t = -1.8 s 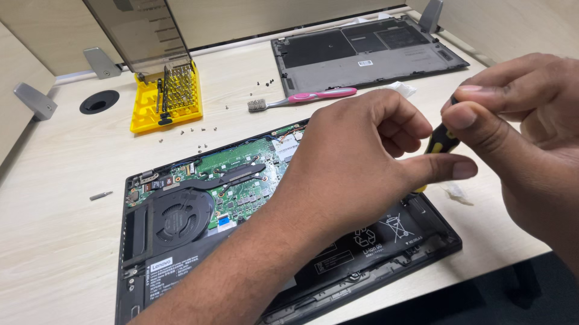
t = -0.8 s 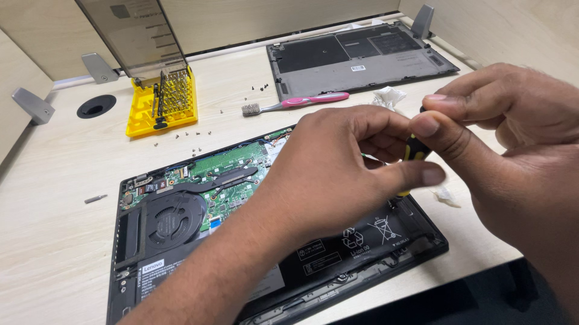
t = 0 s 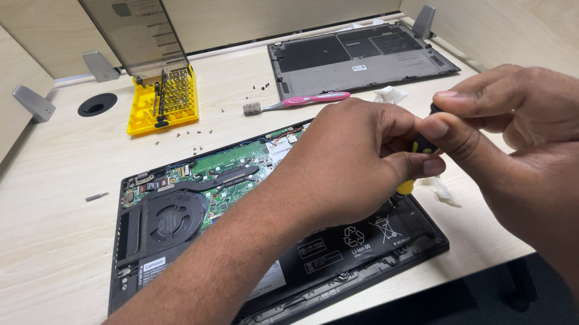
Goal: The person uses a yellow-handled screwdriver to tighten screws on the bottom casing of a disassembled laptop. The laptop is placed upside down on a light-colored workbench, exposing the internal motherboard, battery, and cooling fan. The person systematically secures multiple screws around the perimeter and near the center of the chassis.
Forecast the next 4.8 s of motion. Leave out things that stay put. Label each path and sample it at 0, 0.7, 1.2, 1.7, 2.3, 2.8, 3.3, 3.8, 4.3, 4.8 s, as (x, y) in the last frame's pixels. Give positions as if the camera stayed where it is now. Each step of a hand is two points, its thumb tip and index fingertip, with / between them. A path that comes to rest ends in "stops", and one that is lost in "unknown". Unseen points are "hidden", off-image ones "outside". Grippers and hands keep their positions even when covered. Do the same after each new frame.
yellow and black screwdriver: (418, 155) (497, 169) (490, 172) (491, 175) (475, 182) (487, 188) (485, 185) (487, 191) (474, 196) (477, 195)
left hand: (440, 168)/(424, 169) (431, 273)/(413, 223) (429, 270)/(410, 232) (431, 271)/(414, 229) (433, 272)/(415, 231) (515, 203)/(497, 186) (500, 198)/(501, 174) (509, 217)/(517, 192) (518, 216)/(462, 191) (527, 228)/(464, 207)
right hand: (430, 128)/(447, 110) (501, 164)/(531, 89) (491, 167)/(518, 99) (498, 178)/(532, 105) (479, 180)/(516, 121) (513, 158)/(535, 132) (508, 147)/(523, 133) (483, 162)/(489, 168) (482, 176)/(506, 163) (493, 163)/(513, 149)

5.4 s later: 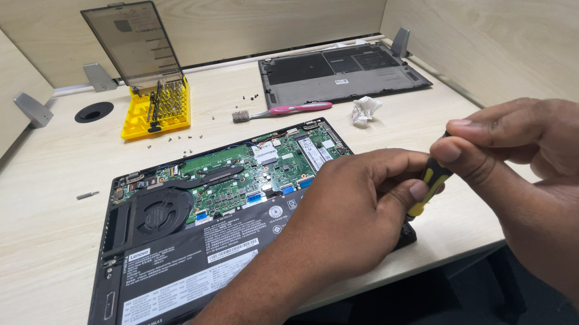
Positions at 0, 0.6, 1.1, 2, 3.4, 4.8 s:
left hand: (423, 188)/(432, 181) (449, 200)/(437, 196) (482, 213)/(408, 195) (462, 206)/(442, 184) (452, 192)/(448, 172) (424, 214)/(413, 171)
right hand: (445, 148)/(463, 132) (451, 153)/(470, 129) (444, 152)/(464, 129) (453, 145)/(457, 132) (443, 143)/(458, 135) (449, 131)/(474, 116)

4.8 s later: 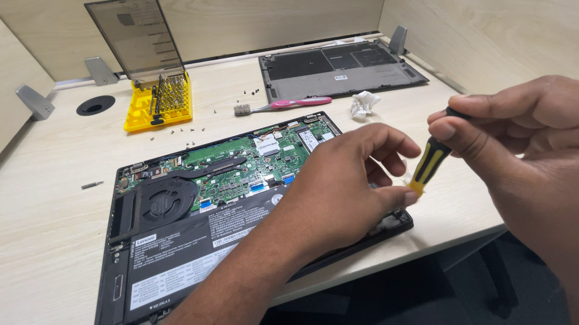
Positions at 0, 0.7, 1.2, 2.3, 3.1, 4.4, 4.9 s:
yellow and black screwdriver: (431, 162) (404, 137) (308, 143) (76, 177) (34, 197) stops
left hand: (420, 200)/(410, 160) (342, 215)/(334, 200) (244, 217)/(241, 218) (71, 255)/(76, 252) (56, 227)/(73, 207) (55, 224)/(78, 212) (54, 225)/(77, 206)
right hand: (444, 120)/(468, 106) (444, 94)/(466, 77) (330, 87)/(355, 76) (59, 124)/(90, 113) outside outside outside

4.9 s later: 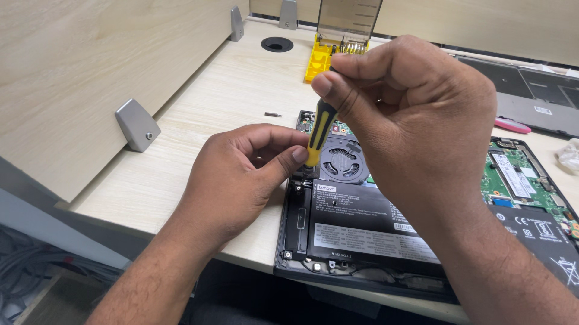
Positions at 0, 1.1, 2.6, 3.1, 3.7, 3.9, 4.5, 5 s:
left hand: (304, 153)/(313, 143) (306, 150)/(331, 145) (336, 142)/(315, 134) (323, 142)/(319, 126) (331, 146)/(312, 136) (344, 154)/(318, 130) (337, 149)/(299, 134) (335, 153)/(308, 139)
right hand: (324, 77)/(337, 76) (318, 74)/(339, 86) (319, 77)/(339, 87) (318, 76)/(338, 82) (319, 81)/(337, 88) (322, 84)/(334, 83) (316, 85)/(327, 82) (323, 76)/(337, 81)

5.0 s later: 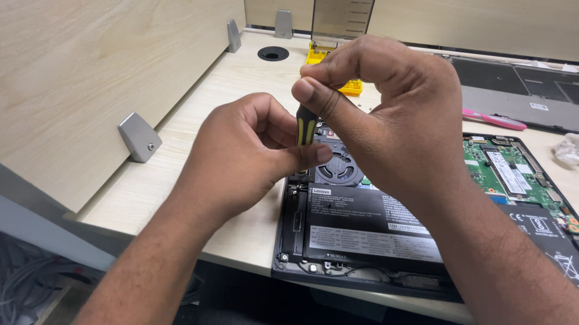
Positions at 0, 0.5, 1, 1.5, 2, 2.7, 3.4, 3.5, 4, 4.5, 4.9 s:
yellow and black screwdriver: (306, 129) (307, 132) (307, 133) (312, 126) (402, 122) outside outside outside outside outside outside
left hand: (324, 158)/(299, 145) (322, 159)/(308, 142) (309, 153)/(319, 143) (315, 154)/(316, 141) (392, 153)/(392, 138) outside outside outside outside outside outside
right hand: (301, 87)/(317, 90) (299, 87)/(314, 92) (302, 91)/(319, 94) (309, 90)/(327, 76) (419, 73)/(440, 59) outside outside outside outside outside outside

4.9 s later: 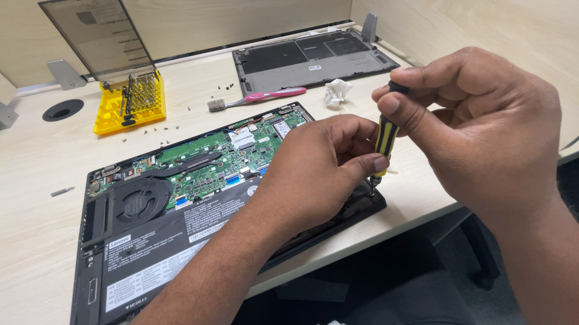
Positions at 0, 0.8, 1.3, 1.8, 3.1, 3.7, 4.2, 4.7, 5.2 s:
left hand: (384, 162)/(381, 147) (383, 162)/(387, 146) (383, 162)/(386, 148) (382, 164)/(384, 150) (381, 163)/(385, 164) (401, 153)/(407, 159) (422, 163)/(406, 136) (415, 146)/(390, 138) (396, 152)/(398, 152)
right hand: (387, 95)/(399, 84) (389, 97)/(403, 86) (386, 98)/(401, 88) (393, 97)/(406, 91) (387, 95)/(402, 91) (389, 103)/(404, 99) (396, 100)/(414, 101) stops

